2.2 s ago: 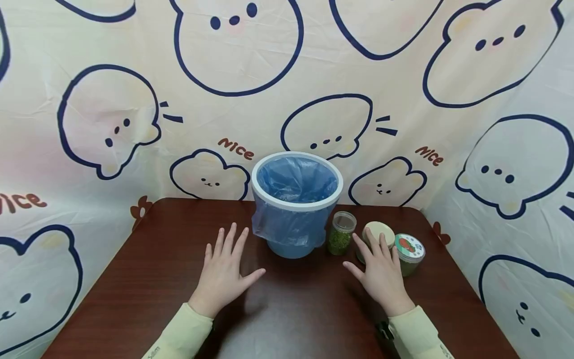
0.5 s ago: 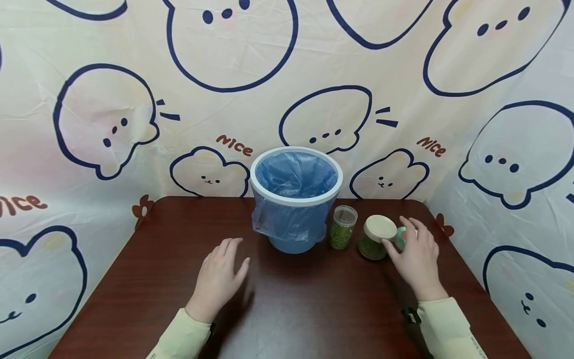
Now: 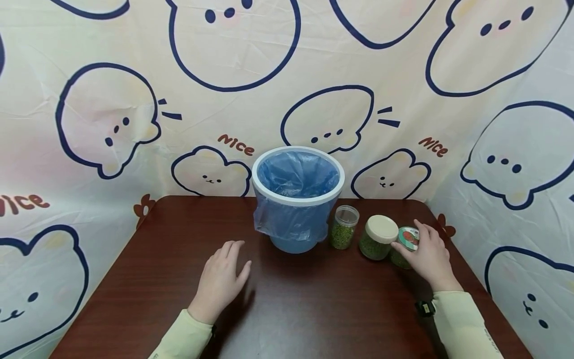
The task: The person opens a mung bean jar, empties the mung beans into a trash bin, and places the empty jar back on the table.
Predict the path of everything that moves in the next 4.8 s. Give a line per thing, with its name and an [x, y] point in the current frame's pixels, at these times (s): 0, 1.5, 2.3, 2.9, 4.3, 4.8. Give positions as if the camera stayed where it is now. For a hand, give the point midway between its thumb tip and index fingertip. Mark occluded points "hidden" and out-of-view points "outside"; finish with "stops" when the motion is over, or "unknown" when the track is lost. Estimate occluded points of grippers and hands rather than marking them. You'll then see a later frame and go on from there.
clear plastic mung bean jar: [403, 252] [412, 247] [399, 241] [363, 245] [301, 265] [301, 266]
jar lid with fruit picture label: [410, 238] [420, 233] [406, 227] [371, 234] [308, 256] [308, 259]
left hand: [240, 253] [239, 249] [245, 250] [259, 256] [297, 265] [296, 266]
right hand: [399, 231] [410, 229] [395, 223] [359, 232] [296, 255] [295, 258]

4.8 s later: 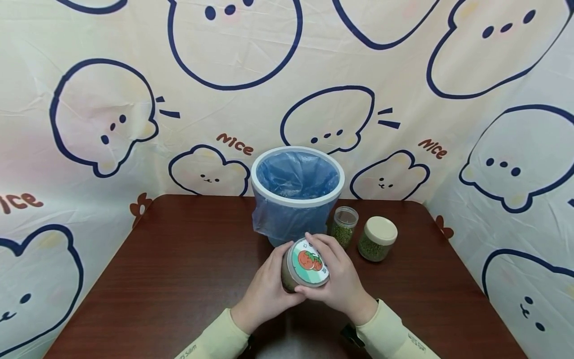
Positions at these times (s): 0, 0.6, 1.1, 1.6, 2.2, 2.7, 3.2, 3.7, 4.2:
clear plastic mung bean jar: [300, 268] [298, 269] [297, 272] [297, 275] stops
left hand: [295, 268] [295, 269] [294, 274] [294, 278] [295, 280] stops

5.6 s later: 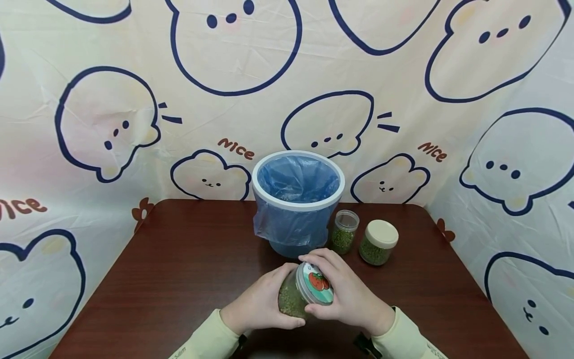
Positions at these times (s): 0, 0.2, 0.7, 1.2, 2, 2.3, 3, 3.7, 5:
right hand: [295, 282] [294, 283] [300, 274] [301, 278] [305, 288] [305, 286] [303, 278] [303, 284] [307, 288]

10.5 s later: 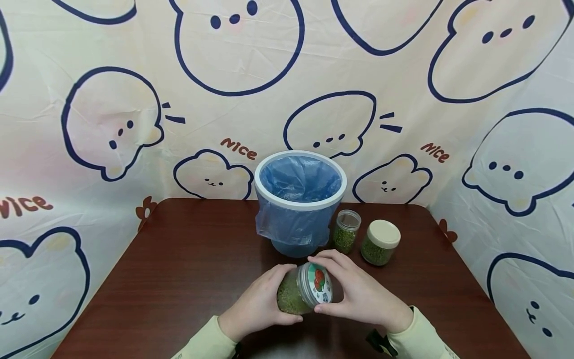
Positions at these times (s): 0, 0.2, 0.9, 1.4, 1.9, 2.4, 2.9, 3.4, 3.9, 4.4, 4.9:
clear plastic mung bean jar: [297, 290] [296, 288] [293, 276] [288, 272] [287, 272] [287, 272] [287, 272] [287, 273] stops
jar lid with fruit picture label: [318, 284] [321, 281] [343, 265] [354, 272] [357, 280] [357, 285] [358, 286] [358, 286] [360, 285] stops
left hand: [294, 292] [293, 290] [286, 278] [282, 275] [280, 275] stops
right hand: [306, 284] [308, 280] [330, 264] [341, 271] [345, 279] [346, 287] [346, 289] [347, 288] [347, 286] [348, 266] [357, 230]

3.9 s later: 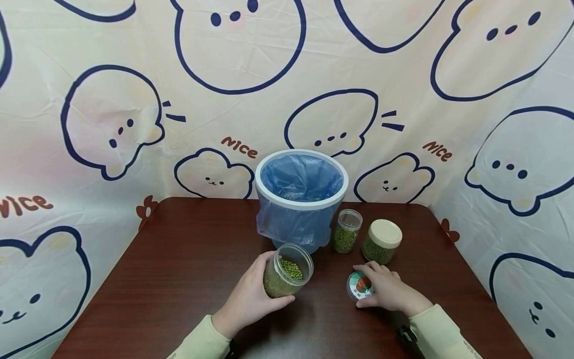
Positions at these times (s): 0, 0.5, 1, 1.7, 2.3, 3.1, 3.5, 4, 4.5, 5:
clear plastic mung bean jar: [287, 272] [286, 271] [284, 270] [282, 270] [285, 270] [280, 267] [272, 256] [256, 216] [249, 188] [253, 180]
left hand: [280, 275] [279, 274] [277, 274] [275, 273] [278, 274] [275, 270] [262, 261] [245, 221] [236, 193] [241, 179]
right hand: [348, 286] [349, 266] [359, 230] [355, 200] [335, 197] stops

